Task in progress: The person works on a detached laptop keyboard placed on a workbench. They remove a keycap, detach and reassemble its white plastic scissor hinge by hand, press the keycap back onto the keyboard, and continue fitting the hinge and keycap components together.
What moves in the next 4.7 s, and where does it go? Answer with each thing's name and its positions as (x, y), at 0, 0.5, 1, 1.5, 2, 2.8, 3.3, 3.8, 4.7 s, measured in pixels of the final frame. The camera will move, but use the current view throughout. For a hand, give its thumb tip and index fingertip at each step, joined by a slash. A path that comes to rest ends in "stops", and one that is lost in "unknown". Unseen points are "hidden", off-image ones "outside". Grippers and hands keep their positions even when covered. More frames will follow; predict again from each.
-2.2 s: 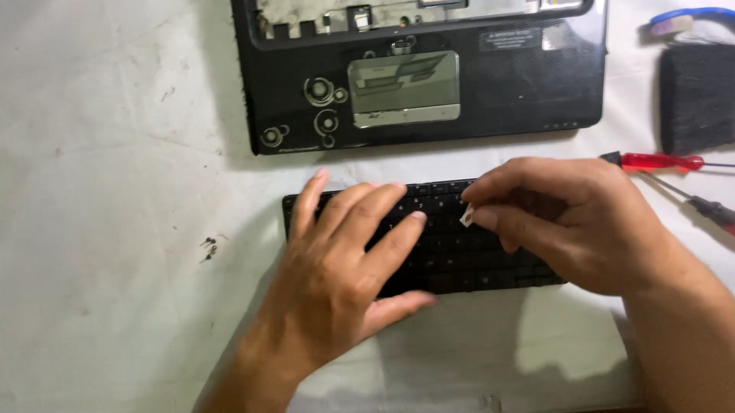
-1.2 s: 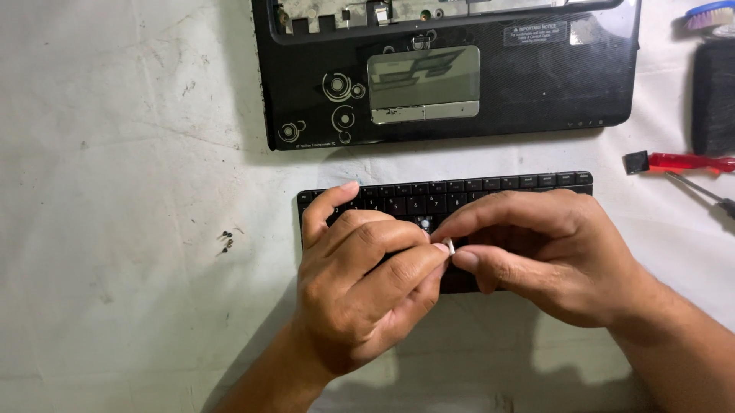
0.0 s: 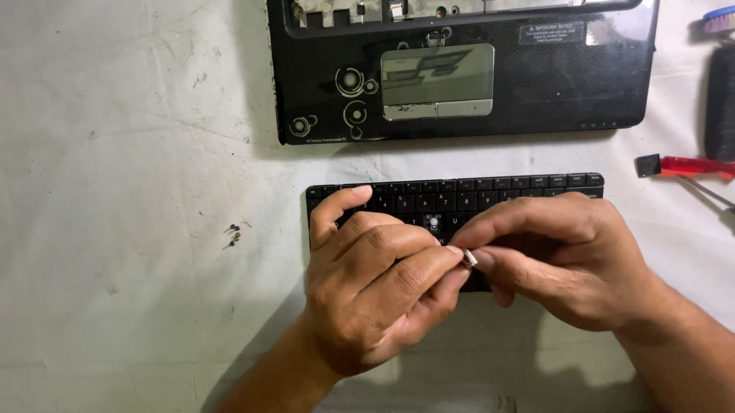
white plastic scissor hinge: (470, 257) (464, 251) (457, 258) (459, 246) (462, 247) (462, 253) (462, 257) (468, 251) (457, 255)
left hand: (462, 252)/(451, 253) (461, 260)/(447, 251) (447, 270)/(448, 270) (454, 258)/(453, 252) (458, 253)/(449, 245) (452, 250)/(457, 252) (452, 251)/(450, 258) (455, 245)/(445, 249) (440, 261)/(437, 268)
right hand: (477, 262)/(461, 246) (479, 259)/(469, 246) (464, 266)/(459, 254) (470, 256)/(453, 242) (478, 249)/(453, 238) (477, 251)/(457, 244) (484, 254)/(458, 241) (479, 253)/(459, 242) (462, 273)/(462, 252)

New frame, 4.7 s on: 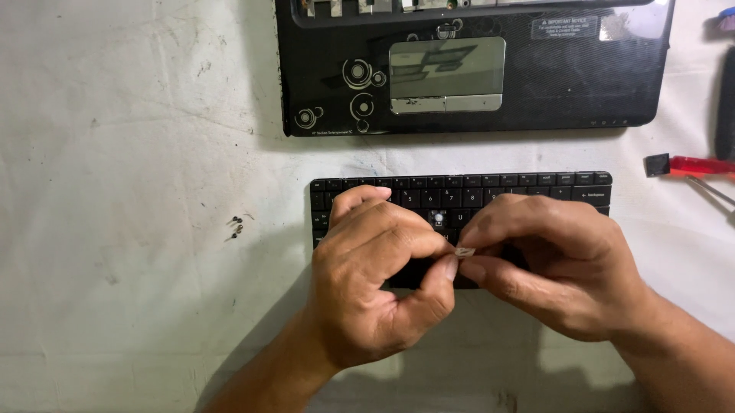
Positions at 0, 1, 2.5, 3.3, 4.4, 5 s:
left hand: (447, 257)/(444, 264) (438, 252)/(429, 266) (449, 260)/(443, 266) (461, 267)/(457, 269) (471, 248)/(459, 242) (463, 251)/(456, 246)
right hand: (469, 269)/(469, 248) (475, 253)/(474, 236) (468, 259)/(469, 258) (473, 252)/(477, 256) (481, 252)/(473, 244) (471, 257)/(472, 256)

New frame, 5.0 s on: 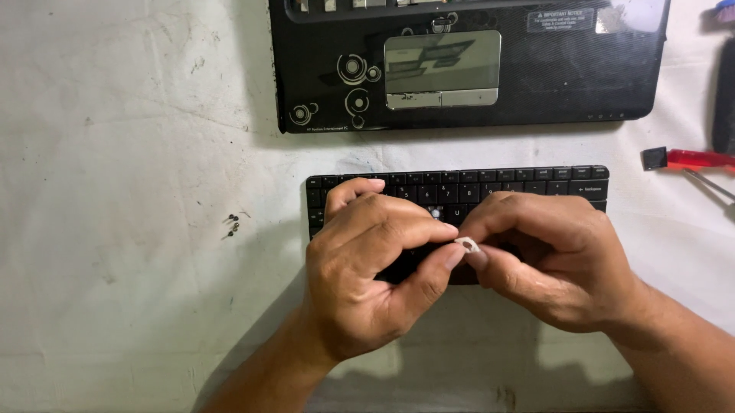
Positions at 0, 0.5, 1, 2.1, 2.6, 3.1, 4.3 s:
white plastic scissor hinge: (467, 244) (463, 242) (465, 249) (445, 253) (453, 245) (455, 251) (453, 255)
left hand: (459, 247)/(452, 242) (451, 248)/(448, 245) (449, 253)/(452, 257) (425, 253)/(423, 262) (435, 244)/(433, 250) (438, 253)/(433, 255) (436, 250)/(432, 261)
right hand: (468, 253)/(468, 252) (474, 250)/(459, 257) (476, 253)/(468, 265) (447, 265)/(452, 261) (466, 255)/(460, 257) (468, 260)/(461, 262) (459, 260)/(463, 258)

